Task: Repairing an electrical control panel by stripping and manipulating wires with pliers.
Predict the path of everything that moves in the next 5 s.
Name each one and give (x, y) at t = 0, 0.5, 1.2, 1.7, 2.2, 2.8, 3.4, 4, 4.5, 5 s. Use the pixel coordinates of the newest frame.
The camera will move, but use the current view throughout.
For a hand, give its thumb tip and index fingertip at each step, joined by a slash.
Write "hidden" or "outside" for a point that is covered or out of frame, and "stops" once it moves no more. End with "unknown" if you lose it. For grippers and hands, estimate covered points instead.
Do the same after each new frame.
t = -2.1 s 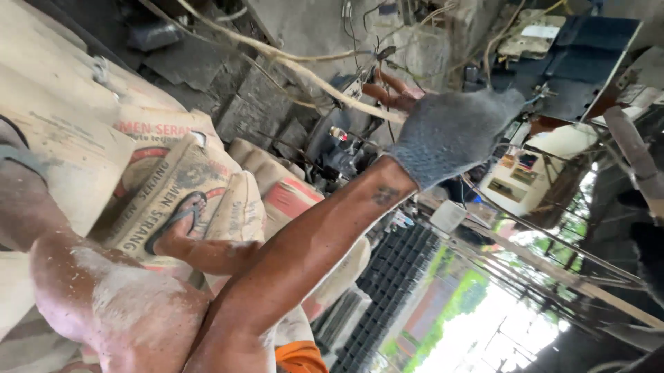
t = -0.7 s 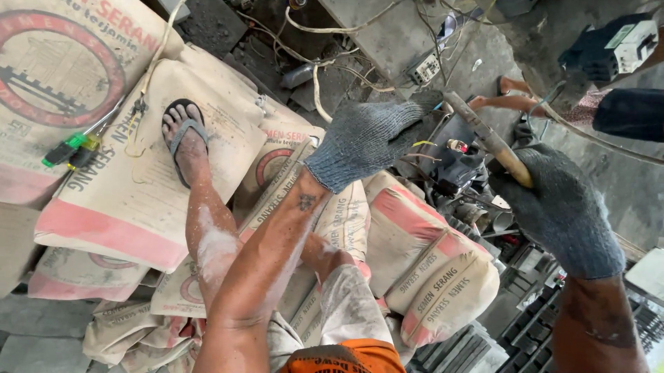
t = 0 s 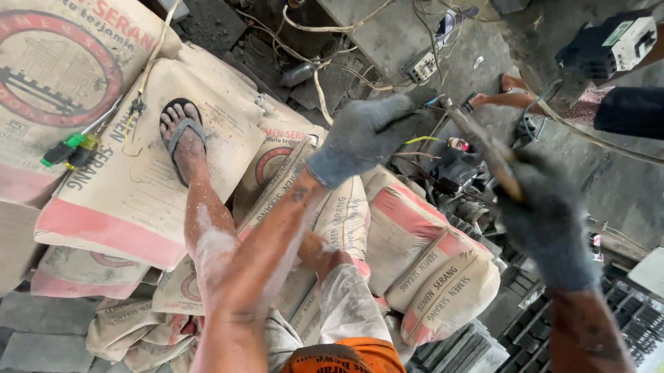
yellow-handled pliers: (481, 145) (504, 131) (459, 117) (473, 113) (470, 117) (449, 179) (432, 189) (421, 204) (436, 201) (486, 180)
white cable with blue, yellow and brown wire ends: (358, 145) (352, 151) (378, 146) (375, 137) (384, 130) (452, 33) (463, 32) (460, 39) (454, 26) (397, 76)
left hand: (427, 128)/(429, 109) (410, 140)/(432, 115) (420, 110)/(420, 74) (420, 105)/(426, 79) (420, 95)/(426, 96) outside outside outside outside (474, 54)/(460, 74)
right hand: (485, 176)/(496, 168) (565, 148)/(553, 119) (466, 133)/(472, 113) (474, 127)/(488, 125) (469, 132)/(482, 143) (442, 219)/(445, 193) (424, 226)/(423, 201) (412, 230)/(412, 208) (419, 233)/(423, 213) (443, 221)/(444, 216)

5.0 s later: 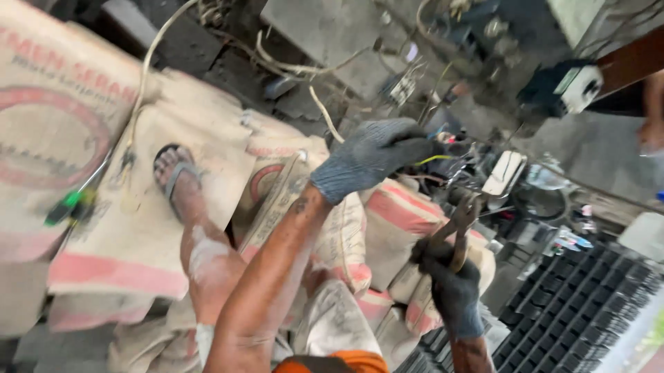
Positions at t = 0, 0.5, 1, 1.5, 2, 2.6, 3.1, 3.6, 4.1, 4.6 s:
yellow-handled pliers: (460, 226) (395, 235) (417, 249) (356, 195) (349, 170) (347, 166) (328, 167) (329, 147) (348, 164) (310, 146)
white cable with blue, yellow and brown wire ends: (368, 161) (342, 261) (357, 243) (331, 191) (318, 168) (292, 152) (275, 148) (265, 135) (264, 107) (270, 113)
left hand: (432, 145)/(423, 154) (386, 262)/(382, 253) (392, 271)/(385, 263) (351, 207)/(343, 207) (342, 188)/(331, 187) (321, 174)/(315, 174) (305, 168)/(293, 170) (295, 155)/(281, 153) (297, 115)/(300, 118) (300, 119)/(292, 118)
right hand: (425, 266)/(426, 260) (389, 259)/(401, 250) (411, 277)/(413, 283) (346, 218)/(340, 219) (329, 191)/(329, 190) (323, 182)/(320, 186) (309, 184)/(313, 184) (303, 162)/(314, 170) (318, 166)/(333, 156) (290, 172)/(292, 157)

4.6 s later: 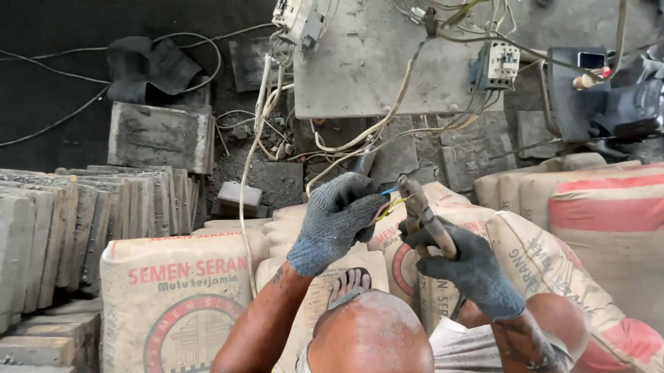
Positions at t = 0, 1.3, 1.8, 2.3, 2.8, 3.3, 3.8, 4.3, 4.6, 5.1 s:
yellow-handled pliers: (424, 216) (448, 201) (568, 201) (644, 92) outside outside (632, 188) (611, 178) (596, 171) (592, 162)
white cable with blue, yellow and brown wire ends: (342, 216) (351, 212) (437, 200) (484, 193) (486, 188) (572, 24) (581, 20) (533, 10) (547, 40) (585, 33)
left hand: (384, 197)/(375, 202) (388, 193)/(391, 193) (476, 166)/(462, 161) (532, 176)/(510, 180) (535, 140)/(535, 147) outside outside outside outside outside
right hand: (420, 266)/(410, 244) (438, 226)/(444, 213) (471, 233)/(464, 225) (550, 187)/(531, 155) (594, 194)/(593, 173) (573, 224)/(556, 225) (556, 201)/(541, 213) (535, 199)/(525, 208) (525, 197)/(525, 200) (529, 188)/(527, 200)

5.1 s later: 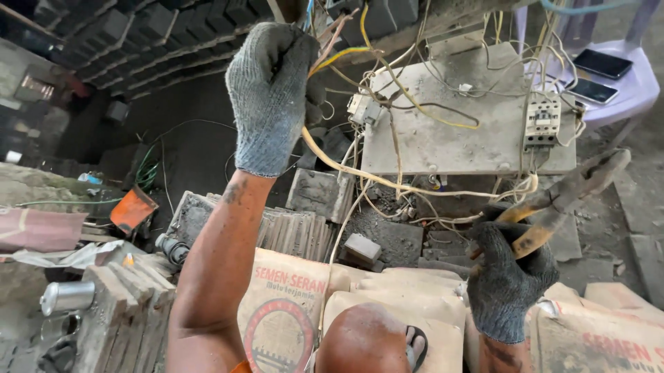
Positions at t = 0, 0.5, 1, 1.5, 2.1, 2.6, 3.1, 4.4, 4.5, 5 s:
yellow-handled pliers: (560, 202) (549, 197) (552, 198) (556, 200) (570, 198) (563, 195) (553, 192) (577, 253) (563, 225) (450, 126)
white cable with blue, yellow and brown wire ends: (303, 98) (298, 105) (296, 108) (295, 106) (296, 100) (287, 100) (279, 95) (288, 94) (285, 104) (282, 184)
left hand: (309, 42)/(304, 64) (302, 43)/(297, 64) (303, 46)/(300, 64) (302, 43)/(294, 64) (302, 37)/(285, 65) (293, 44)/(291, 60) (287, 42)/(283, 56) (294, 33)/(285, 58) (291, 58)/(288, 43) (302, 153)/(307, 125)
right hand: (484, 224)/(477, 235) (481, 222)/(474, 223) (484, 222)/(480, 224) (488, 224)/(487, 224) (494, 221)/(493, 222) (500, 258)/(479, 223) (485, 218)/(487, 222) (508, 251)/(546, 230) (500, 221)/(528, 227) (447, 172)/(460, 135)

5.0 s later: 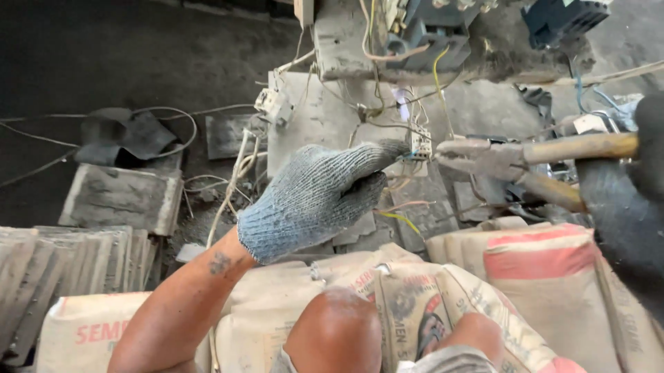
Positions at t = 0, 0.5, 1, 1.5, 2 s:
yellow-handled pliers: (524, 164) (459, 202) (439, 208) (429, 209) (415, 222)
white cable with blue, yellow and brown wire ends: (342, 207) (358, 221) (365, 226) (370, 226) (356, 232)
left hand: (379, 173)/(406, 146) (386, 197)/(403, 157) (396, 202)/(406, 165) (394, 202)/(404, 160) (387, 204)/(385, 211)
right hand: (525, 196)/(531, 171) (451, 246)/(451, 216) (432, 242)/(430, 232) (428, 253)/(423, 246) (417, 248)/(423, 247)

